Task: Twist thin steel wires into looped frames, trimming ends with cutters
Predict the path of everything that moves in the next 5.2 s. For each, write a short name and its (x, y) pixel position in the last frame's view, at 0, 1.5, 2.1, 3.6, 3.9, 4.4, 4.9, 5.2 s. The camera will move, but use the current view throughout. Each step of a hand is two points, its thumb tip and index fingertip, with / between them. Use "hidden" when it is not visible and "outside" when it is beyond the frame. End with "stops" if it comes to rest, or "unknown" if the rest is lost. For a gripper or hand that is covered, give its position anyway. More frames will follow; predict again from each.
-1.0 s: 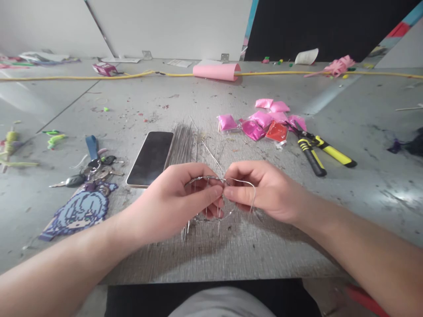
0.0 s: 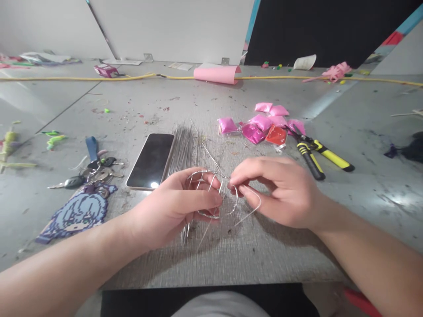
round twisted steel wire frame: (213, 194) (213, 198) (217, 210) (211, 199) (213, 200) (212, 201) stops
left hand: (229, 197)/(218, 190) (230, 199)/(221, 201) (232, 211)/(220, 210) (228, 197)/(224, 183) (229, 193)/(227, 180) (231, 199)/(224, 185) (228, 202)/(224, 197) (225, 207)/(225, 198)
right hand: (242, 193)/(234, 190) (243, 195)/(243, 199) (244, 202)/(246, 210) (237, 187)/(233, 194) (236, 188)/(231, 192) (231, 190)/(225, 192) (229, 192)/(228, 201) (230, 194)/(231, 202)

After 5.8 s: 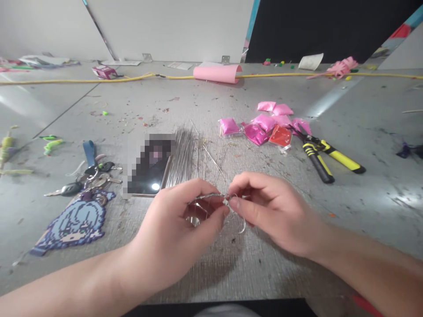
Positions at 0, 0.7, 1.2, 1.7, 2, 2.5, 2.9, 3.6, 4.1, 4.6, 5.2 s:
round twisted steel wire frame: (211, 211) (224, 235) (227, 236) (221, 220) (219, 224) (215, 222) (212, 219) (211, 212) (211, 215) (211, 217) (212, 219)
left hand: (225, 209)/(222, 211) (244, 236)/(232, 225) (243, 246)/(238, 222) (244, 224)/(231, 212) (243, 217)/(229, 213) (237, 225)/(229, 225) (238, 214)/(229, 205) (231, 204)/(225, 197) (233, 208)/(226, 201) (233, 215)/(224, 206) (234, 222)/(224, 207)
right hand: (228, 202)/(229, 206) (248, 219)/(255, 237) (247, 209)/(256, 226) (249, 204)/(249, 211) (245, 209)/(247, 215) (248, 213)/(254, 233) (239, 208)/(234, 210) (233, 199)/(235, 206) (234, 202)/(244, 215) (231, 205)/(236, 217) (237, 210)/(251, 219)

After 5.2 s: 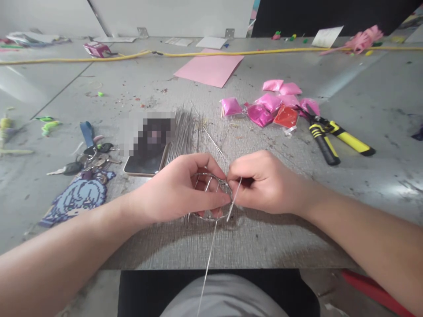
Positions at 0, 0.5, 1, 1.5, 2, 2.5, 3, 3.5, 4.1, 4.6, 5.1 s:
round twisted steel wire frame: (210, 196) (209, 187) (210, 187) (208, 190) (208, 187) (209, 186) (205, 180) (205, 179) (209, 188) (208, 188) (209, 191)
left hand: (232, 199)/(223, 185) (231, 188)/(219, 173) (230, 188)/(220, 174) (225, 189)/(217, 175) (222, 185)/(216, 174) (222, 187)/(220, 180) (220, 182)/(216, 174) (221, 181)/(214, 174) (224, 188)/(219, 173) (223, 189)/(220, 177) (224, 193)/(221, 183)
right hand: (236, 188)/(250, 196) (227, 174)/(228, 182) (227, 175)/(226, 179) (228, 179)/(231, 185) (227, 176)/(229, 179) (233, 179)/(231, 181) (224, 174)/(226, 175) (225, 173)/(226, 176) (230, 174)/(231, 180) (232, 180)/(235, 188) (233, 180)/(241, 189)

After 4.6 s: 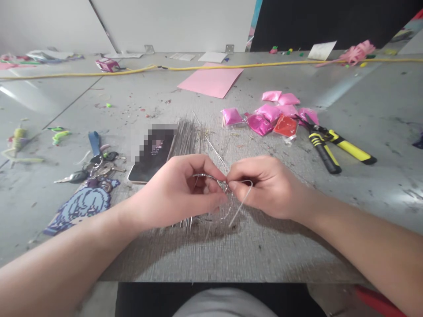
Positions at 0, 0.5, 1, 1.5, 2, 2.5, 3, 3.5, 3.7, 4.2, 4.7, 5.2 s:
round twisted steel wire frame: (210, 197) (211, 201) (211, 196) (212, 201) (214, 203) (211, 212) (212, 206) (212, 202) (214, 198) (213, 208) (211, 211) (212, 221)
left hand: (225, 198)/(221, 186) (226, 203)/(223, 192) (225, 199)/(223, 186) (230, 202)/(224, 200) (233, 206)/(225, 199) (231, 217)/(223, 211) (233, 207)/(226, 207) (230, 205)/(227, 203) (232, 200)/(229, 196) (235, 214)/(226, 211) (225, 222)/(224, 215) (235, 223)/(233, 225)
right hand: (234, 189)/(237, 198) (235, 189)/(243, 198) (231, 184)/(229, 194) (235, 194)/(240, 207) (233, 198)/(236, 208) (236, 203)/(254, 217) (229, 200)/(240, 212) (230, 194)/(247, 208) (231, 190)/(244, 203) (229, 198)/(245, 206) (234, 208)/(238, 211) (236, 218)/(245, 220)

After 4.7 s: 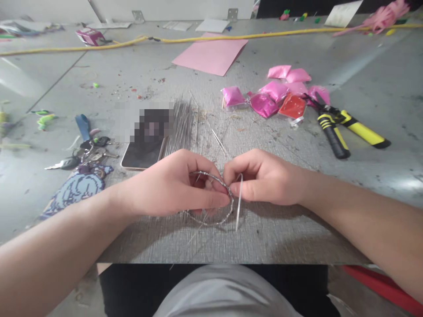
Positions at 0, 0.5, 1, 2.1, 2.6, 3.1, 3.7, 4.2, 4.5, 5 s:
round twisted steel wire frame: (208, 197) (209, 206) (207, 198) (204, 200) (206, 190) (206, 192) (202, 198) (205, 186) stops
left hand: (223, 208)/(221, 200) (233, 209)/(230, 211) (225, 197)/(224, 199) (227, 203)/(220, 203) (230, 189)/(221, 182) (227, 181)/(220, 182) (229, 202)/(222, 197) (225, 183)/(223, 182) (226, 192)/(221, 184) (224, 192)/(217, 184)
right hand: (232, 194)/(237, 196) (234, 204)/(243, 206) (234, 186)/(241, 192) (226, 190)/(230, 191) (226, 176)/(232, 182) (227, 180)/(226, 177) (224, 188)/(227, 189) (225, 183)/(224, 181) (224, 189)/(226, 181) (221, 186)/(224, 184)

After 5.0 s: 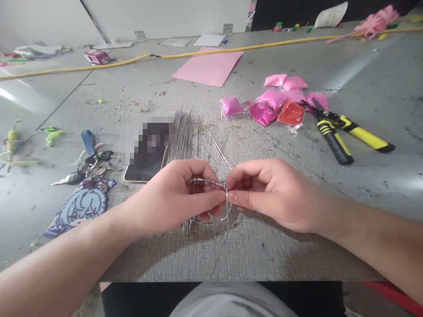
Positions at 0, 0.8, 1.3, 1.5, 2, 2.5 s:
left hand: (226, 205)/(219, 197) (228, 192)/(221, 193) (224, 193)/(220, 195) (226, 192)/(220, 195) (228, 188)/(219, 192) (227, 185)/(217, 189)
right hand: (223, 199)/(226, 196) (225, 189)/(225, 192) (223, 215)/(220, 198) (226, 213)/(224, 197) (228, 204)/(224, 191) (229, 206)/(223, 207)

